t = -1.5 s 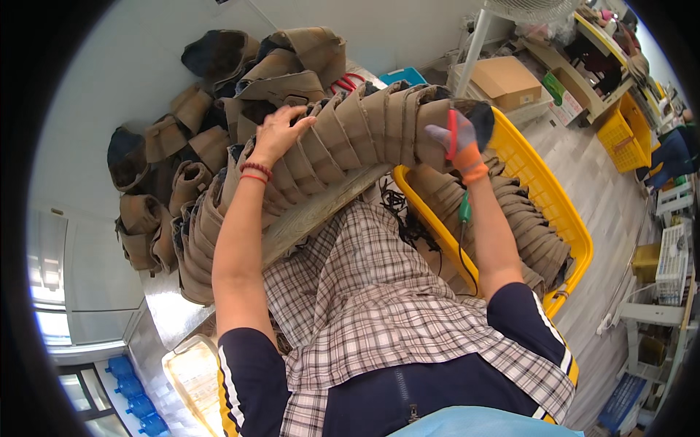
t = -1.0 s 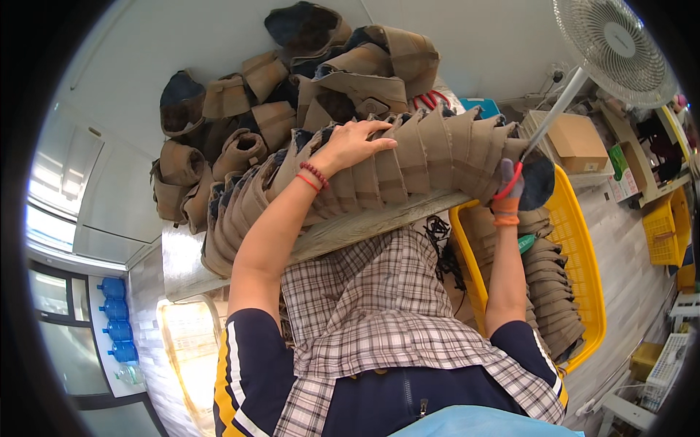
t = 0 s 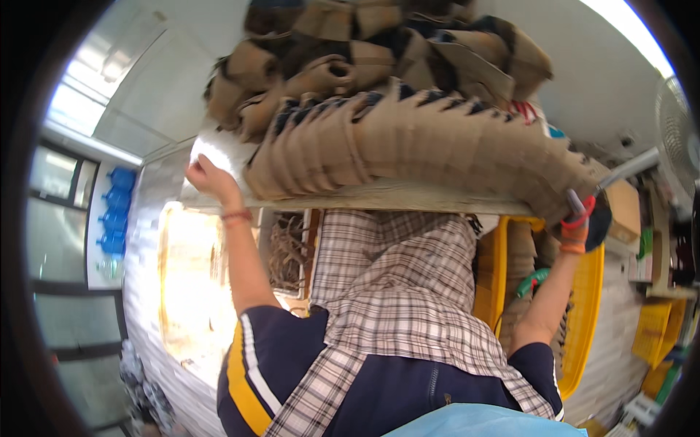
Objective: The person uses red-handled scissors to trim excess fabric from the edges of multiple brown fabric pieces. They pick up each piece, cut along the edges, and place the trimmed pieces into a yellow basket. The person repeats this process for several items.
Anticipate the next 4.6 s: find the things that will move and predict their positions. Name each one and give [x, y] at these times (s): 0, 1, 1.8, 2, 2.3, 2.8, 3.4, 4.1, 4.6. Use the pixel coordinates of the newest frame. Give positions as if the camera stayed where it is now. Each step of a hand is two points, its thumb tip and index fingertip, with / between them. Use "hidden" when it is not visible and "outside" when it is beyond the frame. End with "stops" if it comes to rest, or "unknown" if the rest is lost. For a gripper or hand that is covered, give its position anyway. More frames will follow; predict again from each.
red-handled scissors: [585, 208] [554, 182] [555, 206] [557, 220] [535, 265] [529, 279] [436, 218] [407, 220] [408, 217]
long stack of nested brown fabric pieces: [410, 142] [336, 156] [407, 148] stops
brown fur-lined fabric piece: [323, 76] [323, 76] [323, 76] [323, 76] [323, 76] [297, 55] [330, 212] [364, 220] [372, 219]
left hand: [209, 149]/[211, 158] [214, 206]/[226, 182] [220, 205]/[230, 197] [217, 224]/[219, 221] [285, 118]/[287, 112] [281, 44]/[282, 44] [287, 206]/[301, 191] [315, 220]/[330, 209] [317, 218]/[332, 207]
right hand: [568, 207]/[572, 191] [540, 176]/[532, 149] [559, 194]/[550, 189] [555, 208]/[550, 208] [535, 249]/[535, 253] [527, 267]/[524, 266] [448, 232]/[454, 212] [423, 228]/[432, 211] [423, 228]/[433, 213]

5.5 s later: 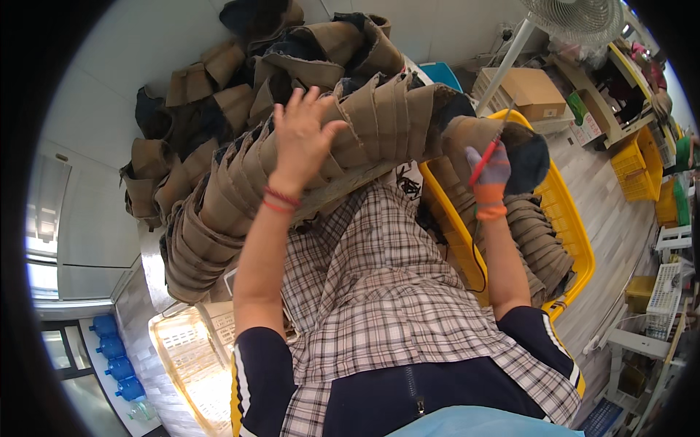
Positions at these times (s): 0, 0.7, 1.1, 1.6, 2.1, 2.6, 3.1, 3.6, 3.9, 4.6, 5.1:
red-handled scissors: [489, 153] [483, 157] [509, 172] [520, 187] [383, 275] [326, 308] [327, 305] [369, 282] [481, 232] [521, 126] [487, 117]
long stack of nested brown fabric pieces: [328, 137] [275, 179] [260, 191] [260, 191] [260, 191] [260, 191] [260, 191] [260, 191] [260, 191] [300, 134] [292, 139]
brown fur-lined fabric piece: [492, 151] [468, 128] [480, 123] [480, 123] [480, 123] [480, 123] [480, 123] [480, 123] [480, 123] hidden hidden
brown fur-lined fabric piece: hidden [164, 181] [189, 161] [114, 164] [288, 327] [292, 324] [312, 311] [335, 296] [443, 224] [494, 133] [472, 118]
left hand: [350, 132]/[338, 106] [199, 116]/[200, 117] [187, 149]/[179, 157] [125, 177]/[106, 189] [283, 385]/[249, 361] [299, 384]/[267, 358] unknown
right hand: [464, 151]/[474, 137] [477, 148]/[471, 143] [511, 164]/[496, 157] [520, 179]/[504, 169] [404, 275]/[392, 248] [344, 307]/[344, 293] [359, 306]/[350, 291] [355, 317]/[353, 288] [451, 264]/[449, 243] [491, 121]/[493, 103] [465, 114]/[462, 102]

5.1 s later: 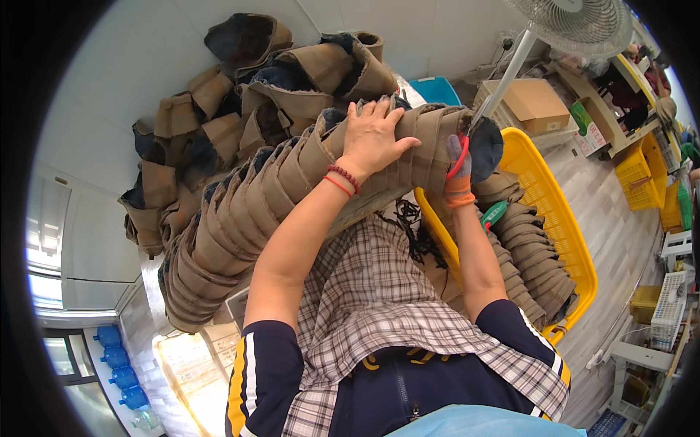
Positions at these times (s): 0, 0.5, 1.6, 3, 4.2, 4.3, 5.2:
red-handled scissors: [464, 147] [507, 203] [502, 277] stops
long stack of nested brown fabric pieces: [306, 175] [312, 167] [255, 211] [271, 202] [295, 184] [294, 188] [267, 213]
brown fur-lined fabric piece: [457, 147] [464, 152] [469, 148] [463, 153] [471, 153] [469, 152] [497, 181]
left hand: [416, 140]/[401, 108] [381, 151]/[382, 123] [181, 346]/[182, 339] [273, 202]/[271, 186] [297, 146]/[284, 141] [298, 150]/[292, 140] [323, 140]/[326, 142]
right hand: [448, 146]/[446, 136] [498, 197]/[497, 201] [498, 177]/[496, 163] [443, 144]/[437, 134] [430, 145]/[426, 138] [429, 147]/[425, 138] [477, 173]/[472, 156]

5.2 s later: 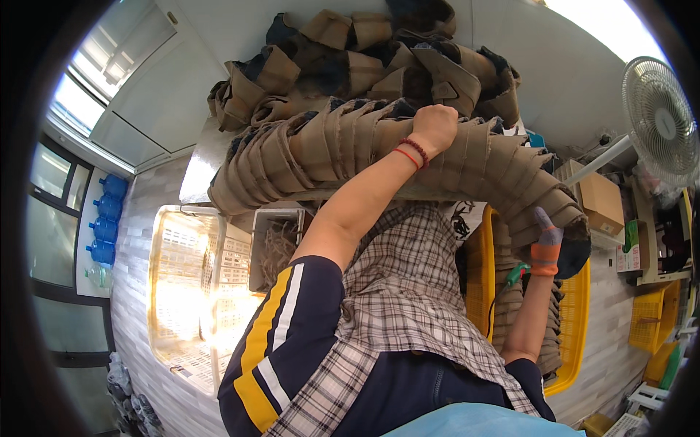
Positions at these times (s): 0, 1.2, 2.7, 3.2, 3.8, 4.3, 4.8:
long stack of nested brown fabric pieces: [383, 147] [385, 149] [394, 154] [369, 147] [332, 145] stops
left hand: [450, 121]/[449, 124] [443, 150]/[482, 140] [373, 187]/[364, 175] [386, 174]/[386, 181] [383, 186]/[388, 175] [296, 193]/[302, 188] [410, 167]/[405, 147]
right hand: [544, 215]/[546, 201] [543, 208]/[543, 199] [541, 207]/[540, 197] [548, 206]/[548, 191] [558, 194]/[553, 187] [551, 207]/[555, 189] [546, 195]/[547, 188]

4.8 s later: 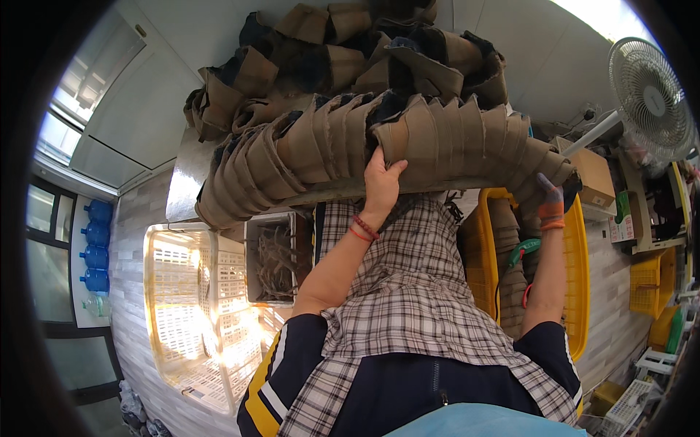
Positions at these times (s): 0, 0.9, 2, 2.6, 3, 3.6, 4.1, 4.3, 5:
long stack of nested brown fabric pieces: [312, 147] [312, 147] [312, 147] [312, 147] [312, 147] [312, 147] [332, 144] [340, 146] [332, 149]
short stack of nested brown fabric pieces: [487, 147] [504, 154] [538, 177] [540, 179] [567, 246] [535, 270] [529, 239] [529, 239] hidden
left hand: [404, 161]/[396, 140] [458, 155]/[467, 134] [504, 139]/[492, 132] [505, 134]/[499, 133] [557, 209]/[550, 204] [509, 240]/[512, 229] [199, 242]/[201, 240] [200, 218]/[208, 208] [211, 200]/[224, 180]
right hand: [540, 176]/[540, 168] [531, 180]/[529, 169] [540, 192]/[549, 178] [546, 197]/[552, 186] [566, 276]/[573, 266] [527, 311]/[531, 310] [432, 145]/[434, 134] [420, 149]/[422, 136] [415, 143]/[415, 122]

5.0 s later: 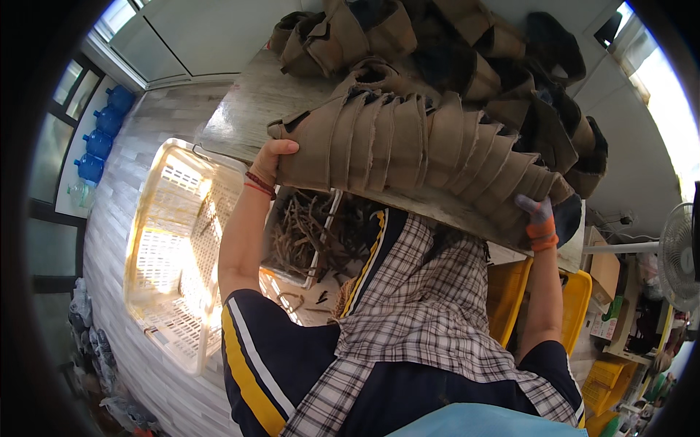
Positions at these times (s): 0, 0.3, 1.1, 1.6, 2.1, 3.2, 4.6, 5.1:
long stack of nested brown fabric pieces: [416, 147] [420, 175] [419, 166] [429, 157] [422, 162] [229, 267] [228, 289] hidden
white plastic basket: [180, 251] [180, 251] [191, 257] [216, 265] [226, 286] [208, 284] stops
left hand: [291, 146]/[312, 128] [275, 161]/[305, 131] [221, 249]/[209, 252] [255, 284]/[249, 285] [273, 295]/[259, 289] [213, 364]/[199, 338] [239, 230]/[238, 224] [481, 189]/[483, 188]
right hand: [522, 199]/[524, 176] [535, 217]/[535, 192] [558, 221]/[549, 206] [557, 221]/[555, 202] [550, 225]/[548, 202] [362, 191]/[338, 152] [487, 251]/[490, 241] [498, 328]/[501, 323]

